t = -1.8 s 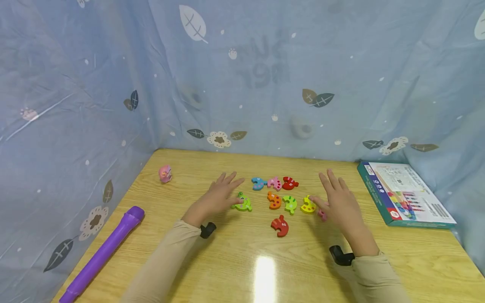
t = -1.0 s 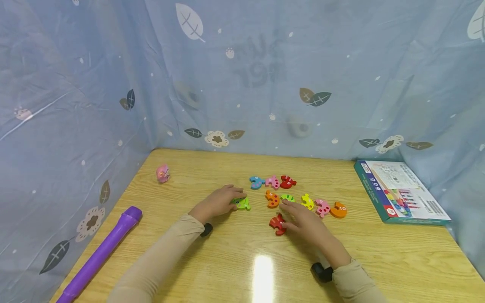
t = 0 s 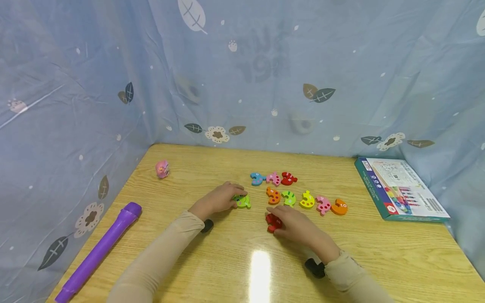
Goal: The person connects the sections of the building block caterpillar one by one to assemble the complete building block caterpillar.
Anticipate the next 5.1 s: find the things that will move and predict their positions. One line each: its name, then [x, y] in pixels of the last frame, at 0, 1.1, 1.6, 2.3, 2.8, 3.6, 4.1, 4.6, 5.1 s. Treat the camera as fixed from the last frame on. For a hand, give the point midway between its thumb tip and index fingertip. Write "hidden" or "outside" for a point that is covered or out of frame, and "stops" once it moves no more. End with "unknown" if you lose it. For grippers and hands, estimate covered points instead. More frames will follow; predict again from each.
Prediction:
red caterpillar block number 2: [274, 222] [252, 212] [249, 212] stops
orange dotted caterpillar block: [274, 196] [274, 196] [274, 196] [274, 196] [274, 196] [273, 196] [271, 198] [267, 210] [263, 215]
right hand: [272, 223] [249, 214] [248, 215] [246, 218] [258, 206] [270, 199] [268, 200] [262, 211] [258, 216]

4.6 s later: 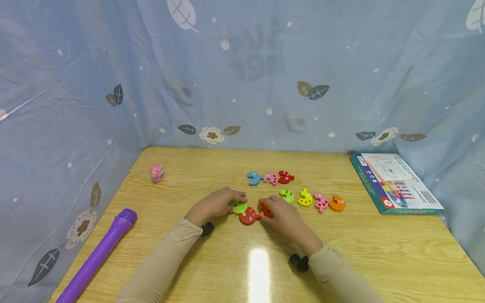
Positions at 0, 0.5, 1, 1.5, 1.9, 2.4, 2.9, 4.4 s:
pink dotted caterpillar block: [271, 178] [271, 178] [271, 178] [271, 178] [271, 178] [271, 178] [271, 178] [263, 191]
right hand: [261, 212] [257, 217] [258, 219] [258, 221] [267, 207] [276, 186] [271, 180] [259, 193]

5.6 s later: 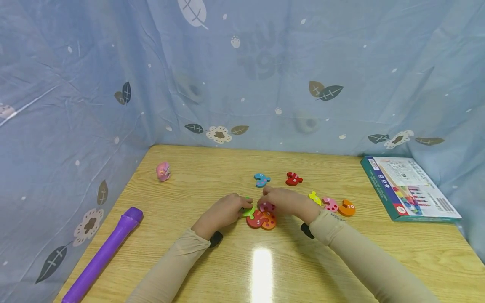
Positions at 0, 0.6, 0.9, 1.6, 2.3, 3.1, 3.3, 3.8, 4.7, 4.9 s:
green patterned caterpillar block: [295, 203] [295, 203] [295, 203] [294, 199] [272, 195] stops
right hand: [266, 211] [275, 197] [293, 192] [291, 203] [271, 198] [268, 202] [268, 203] [268, 196] [258, 182] [259, 185]

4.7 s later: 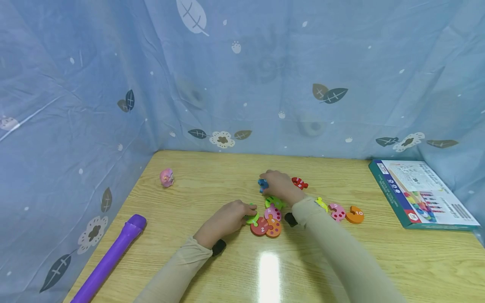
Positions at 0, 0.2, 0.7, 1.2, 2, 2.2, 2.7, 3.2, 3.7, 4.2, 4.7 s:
blue caterpillar block: [264, 184] [264, 184] [276, 188] [289, 202] [286, 205] stops
yellow dotted caterpillar block: [321, 205] [321, 205] [321, 205] [321, 205] [321, 205] [321, 205] [318, 206] [319, 208] [310, 205] [298, 205] [297, 206]
right hand: [262, 187] [263, 190] [273, 188] [286, 204] [283, 206] [283, 208] [309, 207] [316, 210] [309, 207] [296, 209] [295, 209]

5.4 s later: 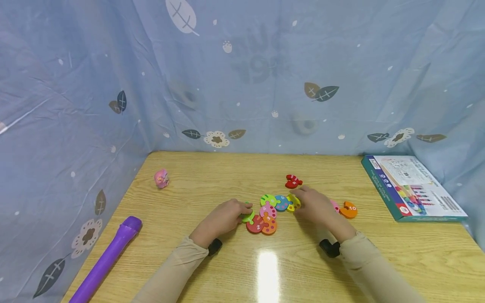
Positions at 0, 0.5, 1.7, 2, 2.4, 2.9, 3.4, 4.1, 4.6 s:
red caterpillar block number 8: [293, 182] [293, 181] [291, 187] [292, 191] stops
pink dotted caterpillar block: [334, 207] [334, 207] [334, 207] [334, 207] [334, 207] [334, 207] [334, 207] [332, 208] [311, 189]
right hand: [294, 202] [295, 182] [292, 190] [293, 193] [293, 194] [292, 194] [319, 194] [328, 209] [306, 191]

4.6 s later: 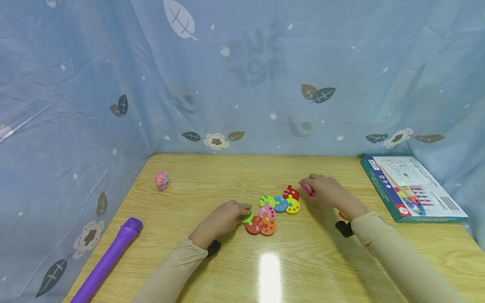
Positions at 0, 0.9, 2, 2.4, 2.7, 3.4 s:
pink dotted caterpillar block: [308, 189] [291, 185] stops
orange caterpillar tail block number 10: [344, 214] [344, 214] [344, 214] [347, 210] [336, 203] [303, 186]
right hand: [305, 192] [291, 187] [338, 206] [348, 217] [334, 207] [304, 188]

